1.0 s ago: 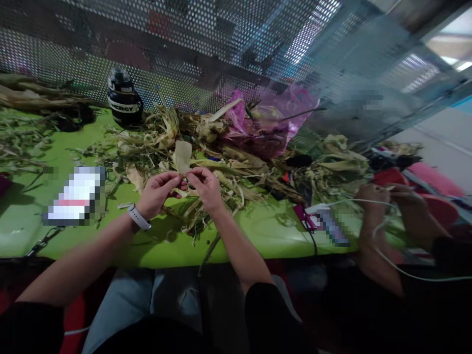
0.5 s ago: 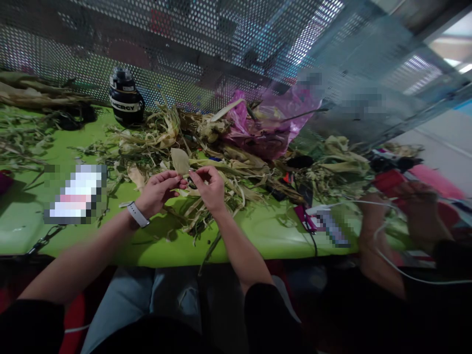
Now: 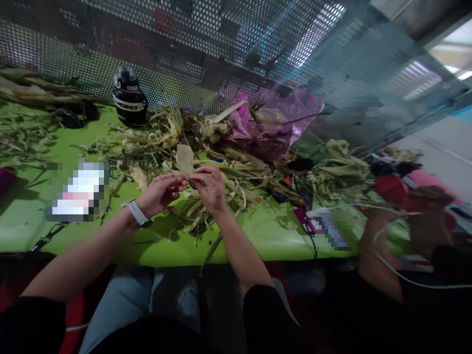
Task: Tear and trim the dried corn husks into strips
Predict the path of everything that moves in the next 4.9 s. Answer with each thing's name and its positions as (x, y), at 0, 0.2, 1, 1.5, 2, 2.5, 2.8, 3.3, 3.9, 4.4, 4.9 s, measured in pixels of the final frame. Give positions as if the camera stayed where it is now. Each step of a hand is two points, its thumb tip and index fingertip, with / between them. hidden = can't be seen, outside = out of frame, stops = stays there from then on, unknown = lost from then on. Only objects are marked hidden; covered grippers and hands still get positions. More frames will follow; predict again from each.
right hand: (191, 180)/(189, 179) (192, 178)/(192, 177) (192, 176)/(194, 178) (194, 173)/(198, 175) (189, 181)/(187, 178) (190, 178)/(196, 171) (190, 178)/(196, 168) (192, 179)/(192, 174) (189, 178)/(192, 178) (199, 174)/(199, 169) (189, 180)/(188, 179)

